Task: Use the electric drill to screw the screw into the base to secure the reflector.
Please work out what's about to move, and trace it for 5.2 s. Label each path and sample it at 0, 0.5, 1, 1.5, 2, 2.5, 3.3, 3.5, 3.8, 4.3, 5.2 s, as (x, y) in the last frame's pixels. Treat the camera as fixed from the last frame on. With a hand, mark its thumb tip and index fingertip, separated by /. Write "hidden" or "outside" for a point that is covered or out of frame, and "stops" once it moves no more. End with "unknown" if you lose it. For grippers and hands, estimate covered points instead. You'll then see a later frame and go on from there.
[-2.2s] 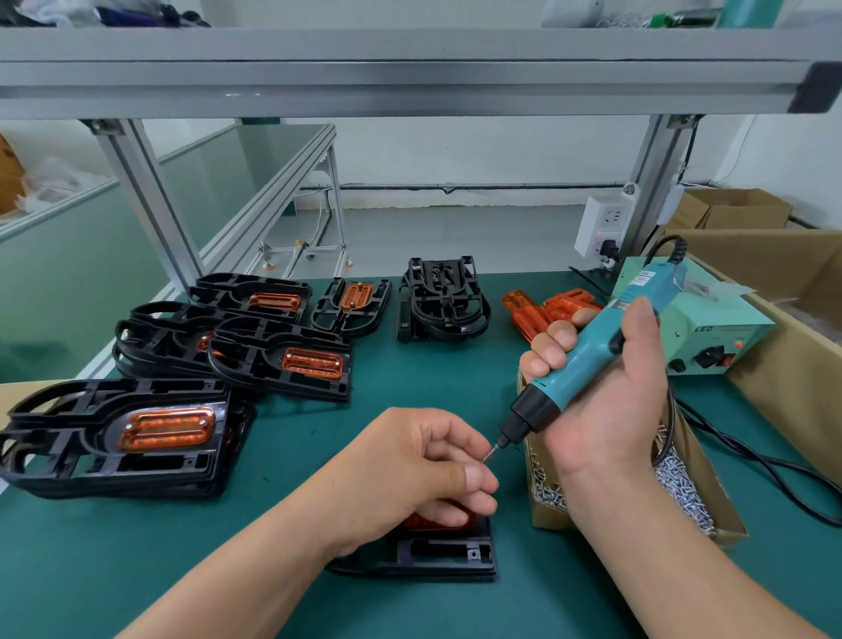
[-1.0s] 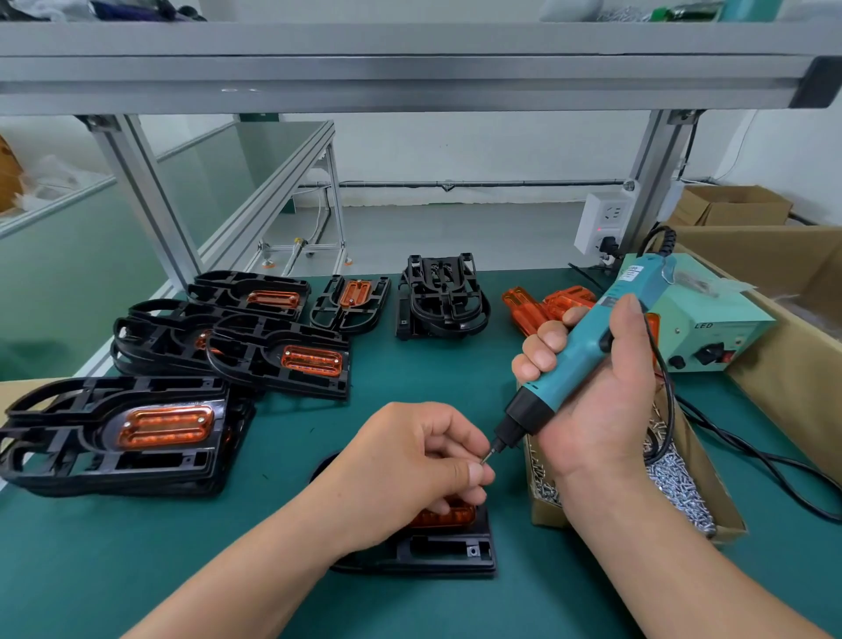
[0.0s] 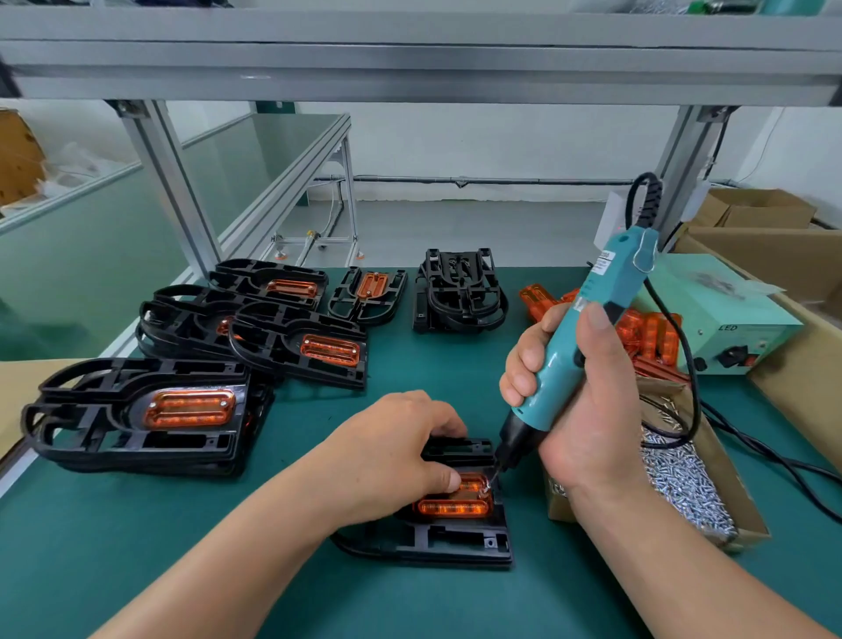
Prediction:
teal electric screwdriver: (579, 340) (559, 338) (532, 342) (505, 340) (515, 349) (714, 280) (765, 340) (761, 340) (756, 340) (753, 340) (731, 338)
left hand: (460, 476)/(467, 433) (461, 477)/(464, 434) (461, 476)/(462, 434) (464, 478)/(461, 435) (464, 477)/(466, 435) (462, 476)/(461, 442) (658, 492)/(674, 465) (665, 497)/(676, 478) (650, 503)/(661, 490) (629, 465)/(654, 469) (511, 400)/(515, 392)
right hand: (566, 305)/(543, 329) (528, 336)/(501, 345) (507, 352)/(483, 361) (474, 348)/(462, 374) (487, 363)/(467, 359) (741, 227)/(691, 259) (830, 290)/(763, 313) (826, 288)/(759, 314) (818, 289)/(754, 313) (814, 290)/(752, 313) (783, 284)/(724, 308)

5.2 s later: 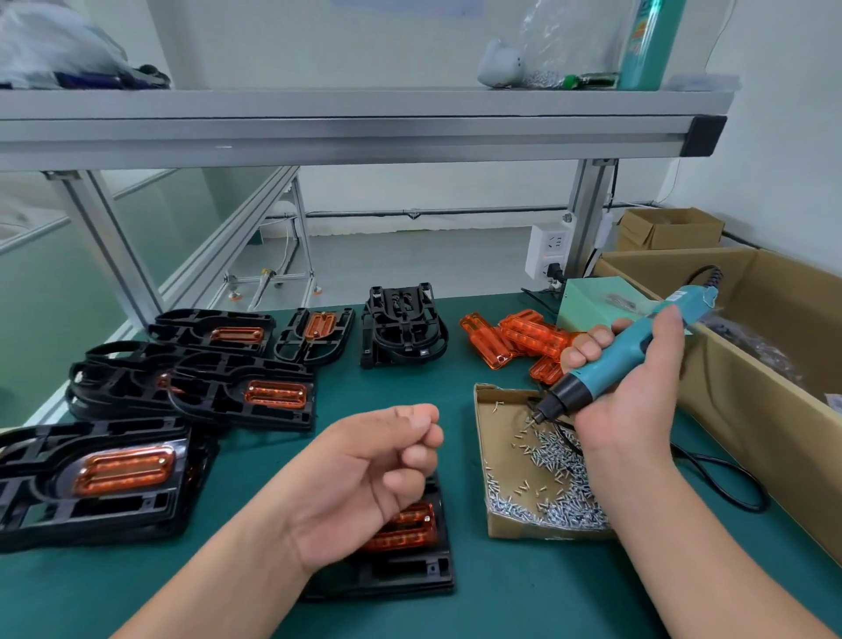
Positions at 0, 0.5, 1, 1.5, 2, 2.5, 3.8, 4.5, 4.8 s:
teal electric screwdriver: (625, 353) (519, 347) (529, 361) (525, 362) (525, 363) (526, 364) (519, 375) (513, 378) (507, 381)
small silver screw: hidden (378, 441) (412, 461) (416, 465) (415, 466) (417, 464) (416, 469) (413, 473) (411, 475)
left hand: (434, 429)/(440, 421) (378, 446)/(392, 436) (404, 468)/(416, 459) (412, 476)/(417, 462) (407, 474)/(417, 460) (411, 473)/(412, 460) (399, 468)/(409, 482) (408, 476)/(402, 499) (406, 476)/(396, 502)
right hand: (657, 304)/(617, 328) (547, 294)/(510, 318) (563, 312)/(520, 335) (558, 316)/(516, 338) (559, 317)/(515, 338) (558, 316)/(514, 339) (549, 326)/(505, 350) (545, 331)/(500, 356) (540, 333)/(496, 356)

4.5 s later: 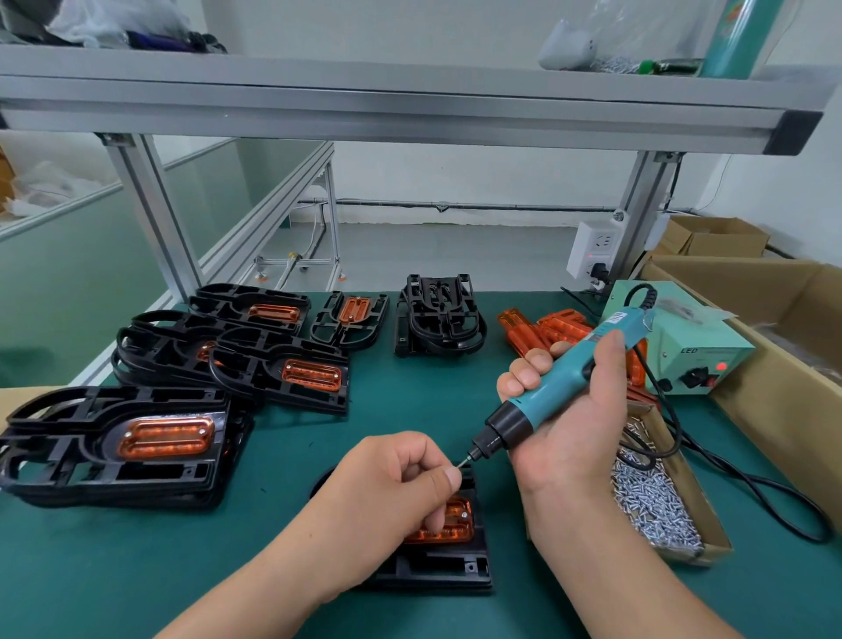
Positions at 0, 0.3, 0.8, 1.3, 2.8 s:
teal electric screwdriver: (567, 378) (560, 380) (563, 380) (543, 379) (416, 358)
small silver screw: (459, 466) (456, 469) (457, 468) (430, 494) hidden
left hand: (454, 469)/(446, 492) (451, 470)/(439, 494) (456, 469)/(446, 485) (383, 457)/(383, 438) (390, 494)/(381, 493)
right hand: (606, 331)/(555, 354) (601, 332)/(550, 354) (605, 332)/(552, 354) (579, 331)/(528, 354) (383, 368)/(386, 389)

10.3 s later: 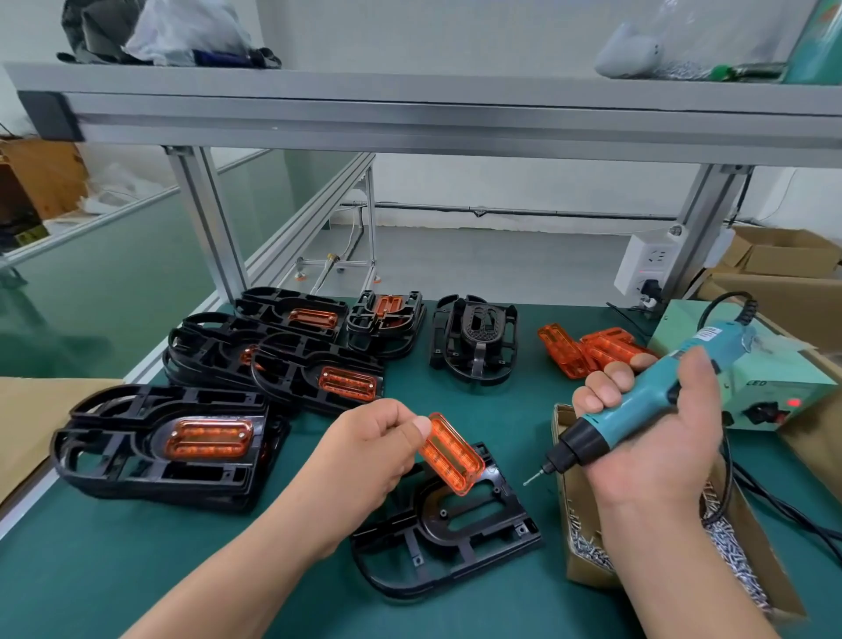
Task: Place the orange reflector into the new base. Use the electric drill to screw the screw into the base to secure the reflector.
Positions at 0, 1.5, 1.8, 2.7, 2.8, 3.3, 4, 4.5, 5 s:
teal electric screwdriver: (645, 398) (639, 395) (639, 395) (640, 395) (639, 396) (626, 399) (625, 399) (622, 400) (635, 396)
black plastic base: (445, 527) (445, 526) (446, 527) (440, 563) stops
orange reflector: (450, 453) (465, 494) (463, 501) (462, 546) stops
left hand: (420, 423)/(413, 449) (442, 470)/(406, 498) (457, 483)/(452, 453) (426, 462)/(445, 440) (427, 472)/(453, 451) (464, 463)/(460, 486) (467, 487)/(471, 488) (479, 515)/(475, 504) (489, 518)/(494, 492)
right hand: (683, 349)/(644, 373) (671, 350)/(627, 368) (669, 349)/(627, 369) (673, 349)/(628, 369) (672, 349)/(627, 369) (659, 352)/(616, 372) (655, 349)/(611, 370) (657, 352)/(610, 371) (682, 353)/(623, 367)

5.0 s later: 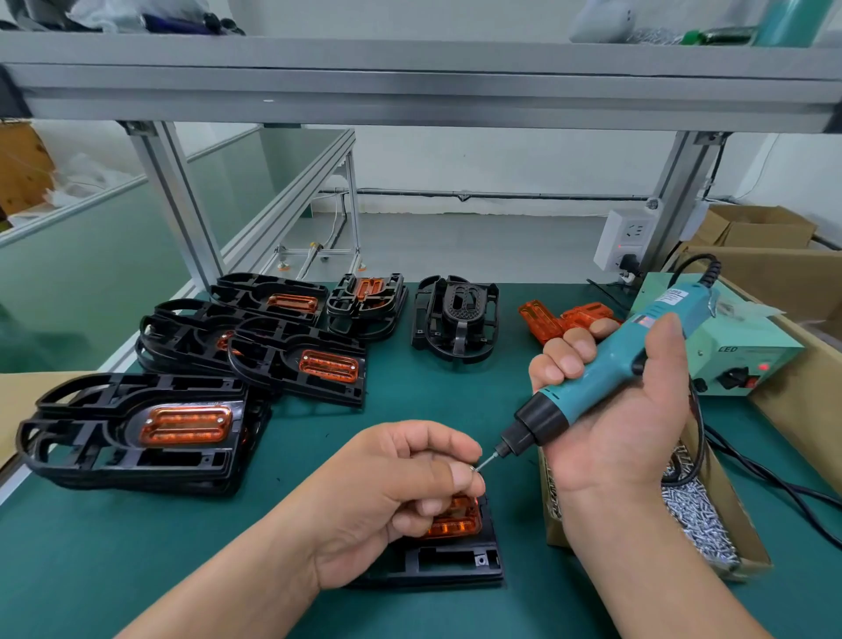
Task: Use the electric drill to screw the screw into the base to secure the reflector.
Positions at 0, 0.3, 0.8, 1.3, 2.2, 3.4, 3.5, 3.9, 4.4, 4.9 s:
teal electric screwdriver: (609, 362) (607, 366) (604, 366) (594, 367) (582, 368) (554, 352) (554, 351) (521, 351) (496, 355) (484, 357)
small silver screw: (476, 469) (477, 471) (477, 473) (475, 477) (477, 498) (465, 506) (464, 506) (462, 508) (461, 509) hidden
left hand: (468, 486)/(474, 462) (472, 490)/(476, 467) (474, 493)/(477, 469) (476, 493)/(474, 469) (441, 489)/(443, 480) (440, 494)/(446, 468) (439, 492)/(443, 464) (438, 493)/(442, 470) stops
right hand: (653, 318)/(597, 334) (646, 319)/(595, 337) (643, 319)/(593, 339) (634, 317)/(582, 338) (597, 320)/(564, 345) (532, 334)/(517, 359) (532, 334)/(516, 357) (489, 347)/(474, 360) (466, 358)/(453, 371) (450, 359)/(448, 387)

